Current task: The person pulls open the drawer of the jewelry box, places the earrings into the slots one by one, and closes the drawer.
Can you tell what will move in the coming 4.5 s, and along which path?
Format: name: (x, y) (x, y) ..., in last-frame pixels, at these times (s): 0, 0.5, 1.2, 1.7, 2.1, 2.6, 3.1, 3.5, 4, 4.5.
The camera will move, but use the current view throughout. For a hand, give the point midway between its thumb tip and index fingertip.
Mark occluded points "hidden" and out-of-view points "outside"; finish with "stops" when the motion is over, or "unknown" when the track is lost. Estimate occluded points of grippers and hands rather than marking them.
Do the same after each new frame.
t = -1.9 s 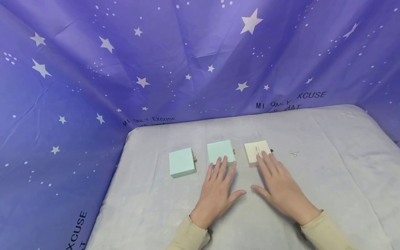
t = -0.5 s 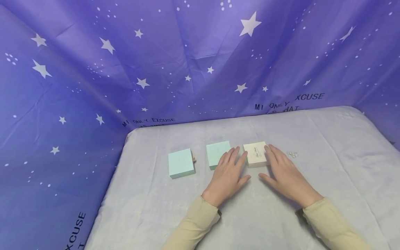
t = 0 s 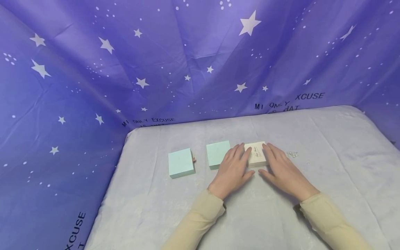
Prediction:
cream jewelry box with drawer: (256, 153) (257, 153) (257, 152) (257, 153) (257, 152) (257, 155) (258, 161) (255, 167) (251, 173) (248, 179)
right hand: (268, 157) (269, 155) (266, 156) (267, 156) (267, 156) (268, 158) (268, 165) (265, 170) (262, 177) (259, 182)

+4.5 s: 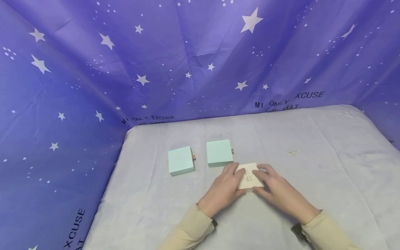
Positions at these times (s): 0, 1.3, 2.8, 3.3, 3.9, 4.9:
left hand: (251, 182) (244, 185) stops
right hand: (259, 180) (256, 179) (259, 179) (260, 180) (262, 180) (270, 182)

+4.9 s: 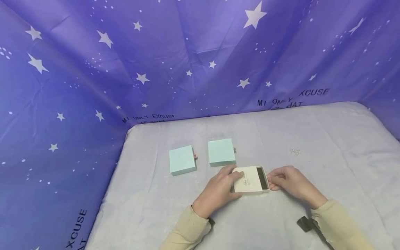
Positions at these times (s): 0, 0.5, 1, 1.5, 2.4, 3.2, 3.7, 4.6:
right hand: (273, 182) (278, 181) (285, 181) (285, 181) (300, 156) (301, 150) stops

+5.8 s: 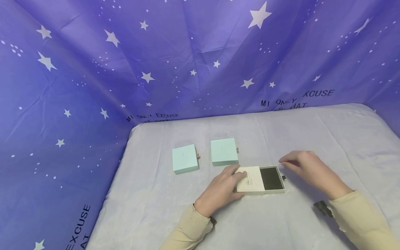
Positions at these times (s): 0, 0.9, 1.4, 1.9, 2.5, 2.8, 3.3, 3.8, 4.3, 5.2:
small silver earring: (279, 162) (270, 174) (269, 177) (270, 178) (272, 176) (270, 176) stops
right hand: (288, 164) (276, 176) (276, 179) (277, 181) (281, 180) (278, 179) (274, 176) (274, 176) (272, 175) (277, 167)

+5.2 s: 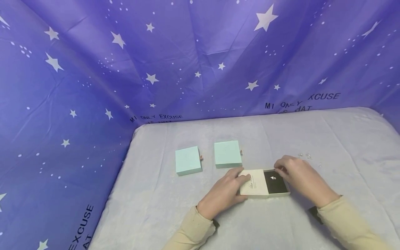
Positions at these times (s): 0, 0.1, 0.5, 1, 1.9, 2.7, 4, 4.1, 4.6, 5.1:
small silver earring: (301, 155) (301, 155) hidden hidden (297, 153) (295, 149) (284, 163) (282, 165) (277, 176) (274, 179)
right hand: (281, 171) (283, 168) (290, 161) (295, 155) (305, 156) (303, 151) (292, 165) (291, 167) (284, 177) (281, 182)

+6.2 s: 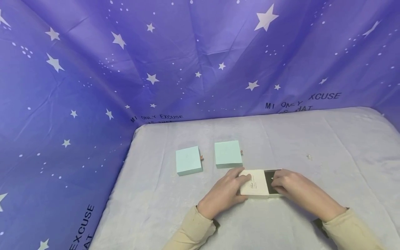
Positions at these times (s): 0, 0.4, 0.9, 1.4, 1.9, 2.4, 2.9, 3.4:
right hand: (280, 191) (279, 190) (280, 192) (282, 187) (293, 181) (293, 182) stops

